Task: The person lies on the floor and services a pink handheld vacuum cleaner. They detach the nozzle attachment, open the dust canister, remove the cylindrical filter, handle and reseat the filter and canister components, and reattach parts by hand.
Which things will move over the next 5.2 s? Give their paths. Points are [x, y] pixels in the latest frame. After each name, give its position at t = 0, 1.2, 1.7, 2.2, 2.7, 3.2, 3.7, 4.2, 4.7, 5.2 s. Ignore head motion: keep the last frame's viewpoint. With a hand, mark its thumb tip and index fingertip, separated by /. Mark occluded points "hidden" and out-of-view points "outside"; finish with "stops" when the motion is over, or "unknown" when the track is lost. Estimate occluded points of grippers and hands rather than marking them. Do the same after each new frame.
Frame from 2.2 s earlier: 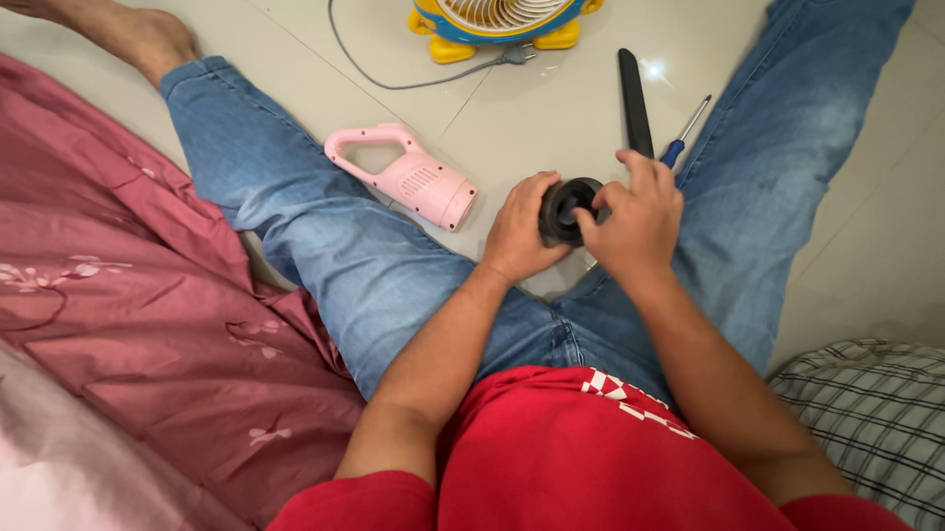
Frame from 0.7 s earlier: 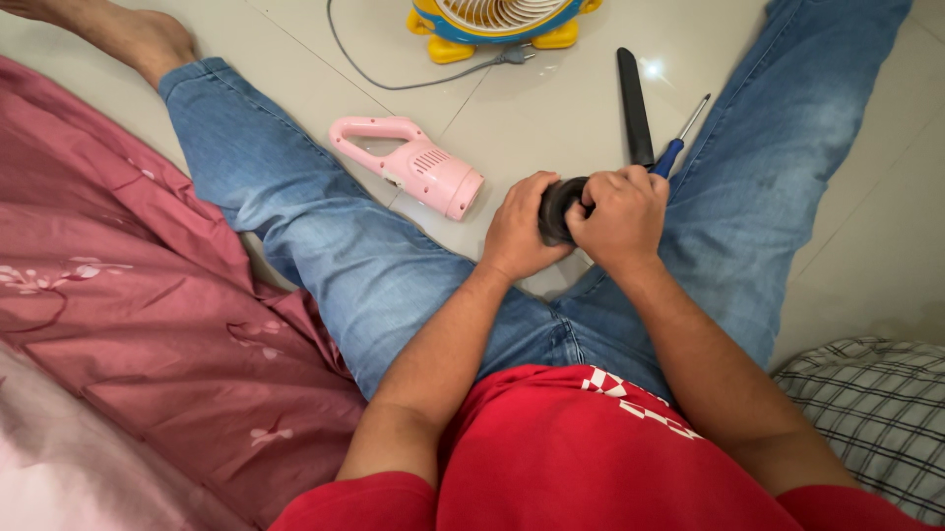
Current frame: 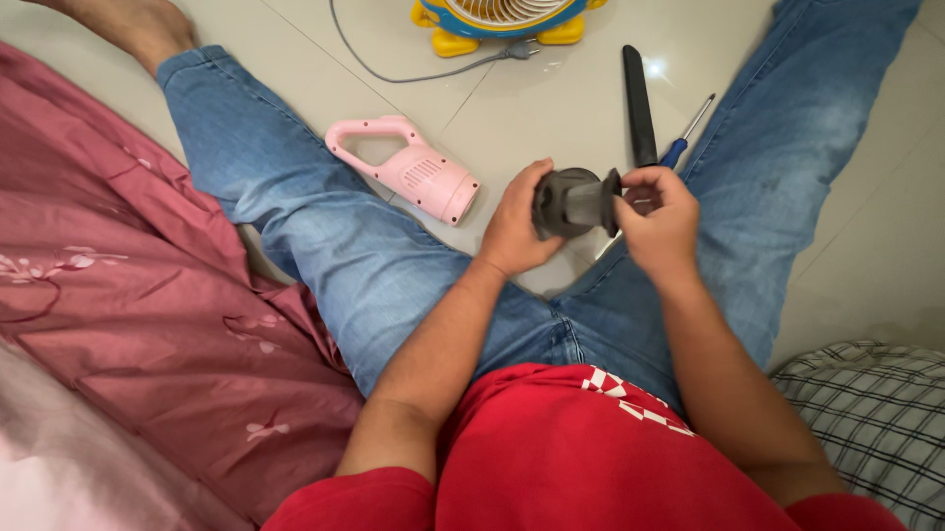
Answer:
pleated grey vacuum filter with black rim: [591, 204] [646, 193] [628, 201] [629, 200] [630, 197] [593, 177] [559, 178] [549, 177] [550, 180] [572, 186]
smoky translucent dust canister: [555, 205] [581, 202] [578, 195] [571, 192] [563, 144] stops
left hand: [567, 233]/[548, 164] [556, 228]/[539, 161] [553, 226]/[534, 153] [561, 227]/[520, 148] [546, 209]/[498, 148] [578, 240]/[566, 226] [558, 212]/[542, 191] [572, 220]/[511, 179] [575, 224]/[509, 175] [578, 229]/[536, 169]
right hand: [616, 192]/[626, 180] [662, 185]/[629, 184] [641, 193]/[631, 190] [644, 191]/[627, 187] [641, 189]/[627, 186] [611, 182]/[622, 169] [577, 208]/[590, 180] [579, 218]/[592, 160] [586, 211]/[599, 154] [597, 187]/[601, 145]

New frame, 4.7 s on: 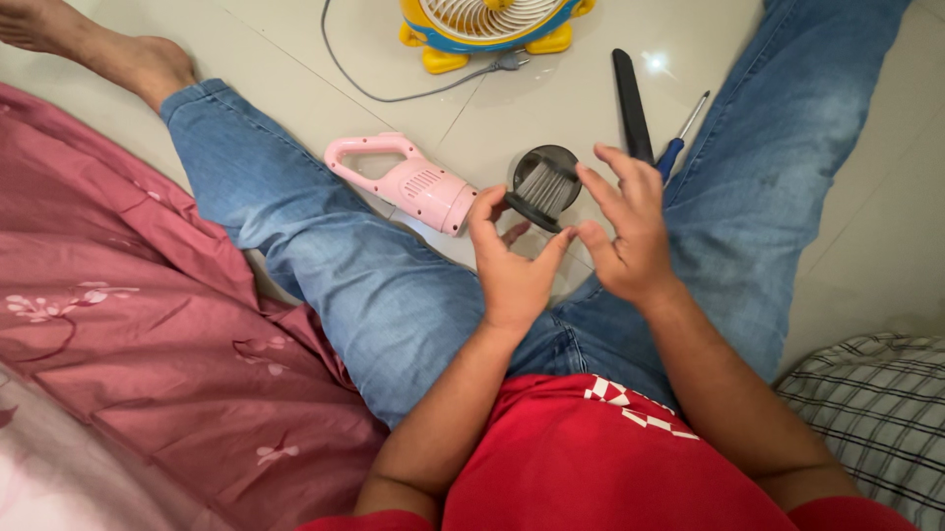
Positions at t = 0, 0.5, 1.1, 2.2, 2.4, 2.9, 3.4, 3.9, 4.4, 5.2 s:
pleated grey vacuum filter with black rim: [543, 190] [565, 195] [563, 186] [547, 187] [547, 188] [543, 188] [548, 192] [571, 164] [572, 170] [538, 152]
left hand: [571, 233]/[502, 188] [574, 238]/[527, 182] [565, 229]/[516, 168] [555, 232]/[512, 169] [553, 233]/[516, 169] [550, 236]/[507, 170] [548, 242]/[512, 167] [525, 198]/[506, 134] [538, 184]/[545, 128] [529, 195]/[499, 121]
right hand: [581, 220]/[589, 163] [591, 195]/[593, 152] [597, 185]/[593, 147] [573, 216]/[586, 160] [572, 216]/[579, 164] [599, 185]/[594, 170] [573, 208]/[574, 162] [594, 198]/[603, 142] [596, 193]/[602, 136] [552, 224]/[544, 197]

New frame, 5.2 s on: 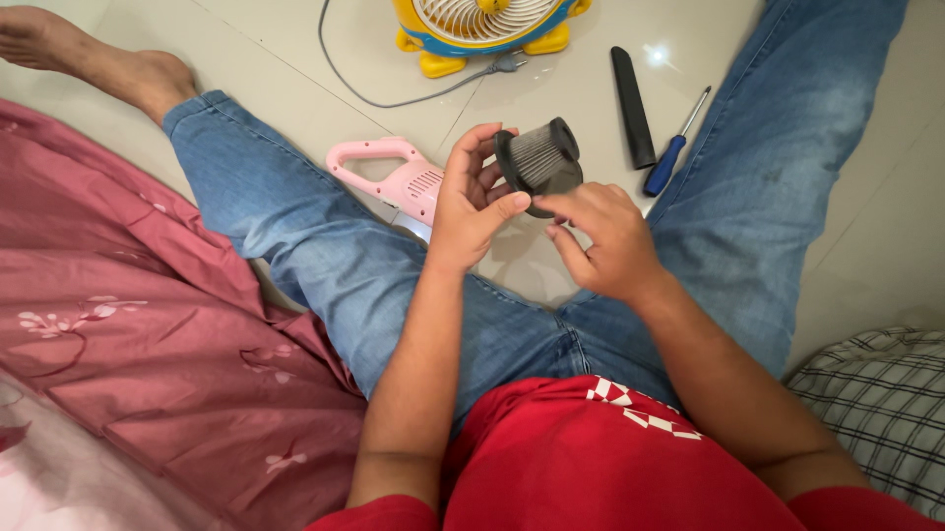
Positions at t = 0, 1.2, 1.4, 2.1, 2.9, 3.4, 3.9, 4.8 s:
pleated grey vacuum filter with black rim: [536, 156] [533, 159] [535, 161] [540, 163] [544, 169] [557, 183] [566, 181] [550, 172]
left hand: [528, 199]/[496, 126] [530, 201]/[494, 133] [536, 206]/[496, 136] [540, 200]/[494, 141] [545, 215]/[514, 153] [548, 229]/[532, 169] [562, 224]/[514, 143] [559, 217]/[518, 145]
right hand: [552, 228]/[544, 201] [579, 196]/[589, 150] [577, 198]/[583, 146] [577, 208]/[589, 146] [575, 209]/[584, 148] [587, 184]/[590, 146] [596, 179]/[587, 155] [551, 250]/[565, 174]

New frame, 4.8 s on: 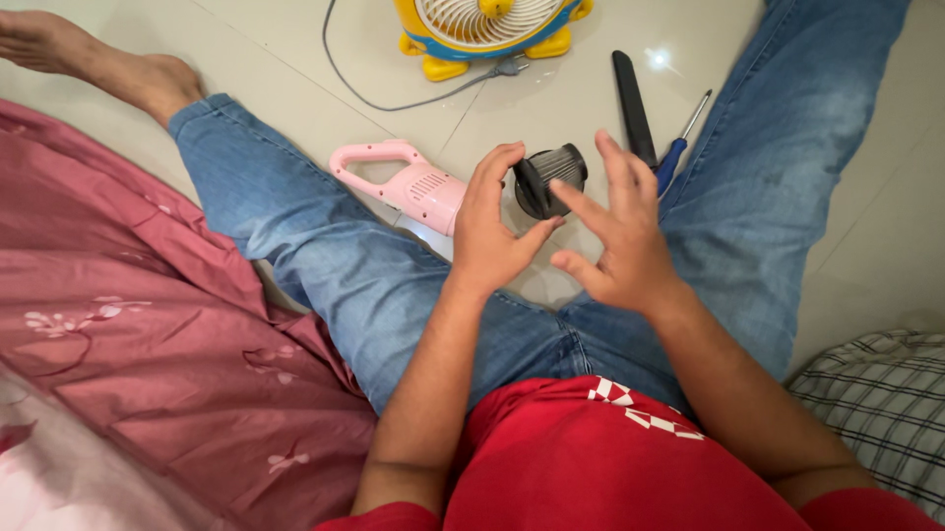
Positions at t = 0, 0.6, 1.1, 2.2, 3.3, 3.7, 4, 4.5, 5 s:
left hand: [559, 220]/[517, 148] [554, 217]/[524, 153] [551, 219]/[532, 161] [574, 227]/[518, 162] [572, 221]/[513, 157] [576, 224]/[517, 160] stops
right hand: [550, 253]/[563, 177] [549, 252]/[566, 177] [549, 228]/[597, 149] [556, 226]/[592, 163] [628, 192]/[623, 145] [938, 415]/[829, 91] outside/[910, 74] outside [889, 342]/outside

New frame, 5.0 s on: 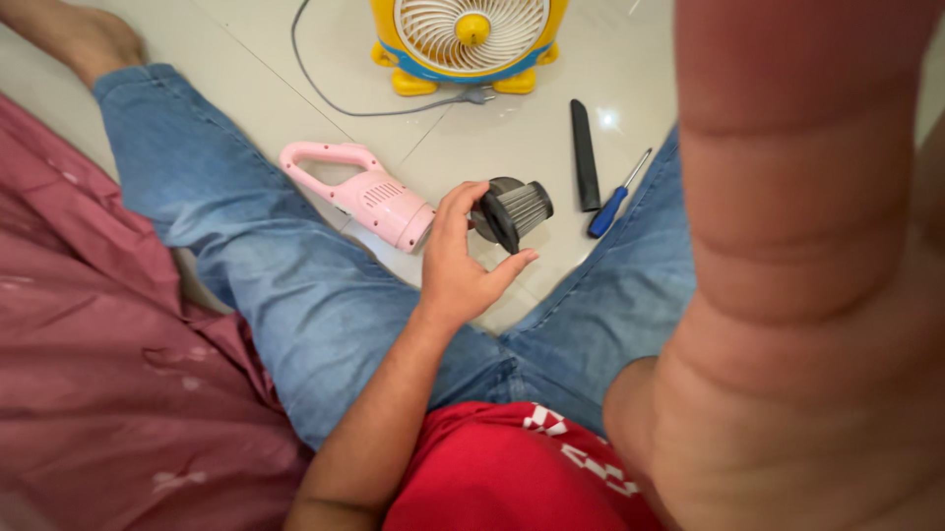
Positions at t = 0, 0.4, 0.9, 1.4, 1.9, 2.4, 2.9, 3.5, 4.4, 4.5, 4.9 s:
pleated grey vacuum filter with black rim: [518, 211] [517, 208] [510, 206] [516, 215] [520, 218] [522, 212] [506, 194] [507, 201] [512, 234] stops
left hand: [530, 255]/[482, 186] [530, 251]/[477, 183] [525, 247]/[471, 178] [521, 261]/[483, 188] [513, 258]/[496, 198] [509, 243]/[480, 201] [505, 223]/[476, 183] [506, 232]/[474, 181] [511, 278]/[481, 205] stops
right hand: [798, 373]/[857, 108] [663, 397]/[709, 153] [573, 246]/[600, 196] [501, 276]/[524, 222] [506, 256]/[558, 194] [513, 250]/[556, 195] [500, 256]/[528, 199] [500, 266]/[522, 209] [508, 281]/[531, 229] [507, 285]/[525, 235] [503, 287]/[521, 240]

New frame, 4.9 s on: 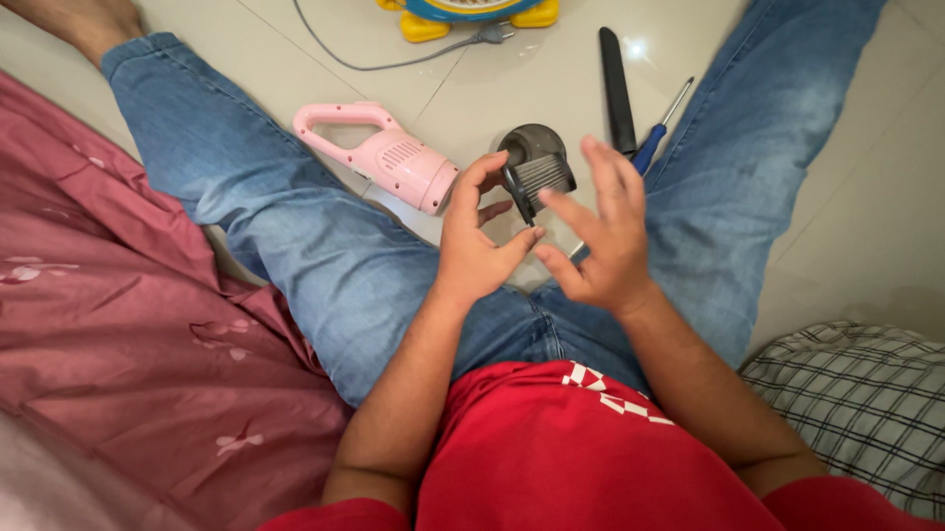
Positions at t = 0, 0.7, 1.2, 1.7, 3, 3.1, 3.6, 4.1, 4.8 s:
pleated grey vacuum filter with black rim: [539, 180] [544, 179] [556, 183] [547, 211] [507, 188] [507, 188] [507, 212] [514, 202] [505, 193]
left hand: [540, 233]/[502, 155] [542, 229]/[503, 151] [503, 199]/[513, 158] [531, 254]/[543, 184] [534, 234]/[493, 172] [534, 236]/[496, 172] [485, 272]/[551, 203] [528, 262]/[516, 182] [524, 250]/[507, 169]
right hand: [535, 243]/[552, 190] [537, 227]/[584, 151] [560, 224]/[594, 172] [584, 231]/[574, 186] [575, 214]/[568, 180] [570, 215]/[565, 187] [605, 179]/[550, 193] [565, 252]/[577, 200] [557, 245]/[572, 190]

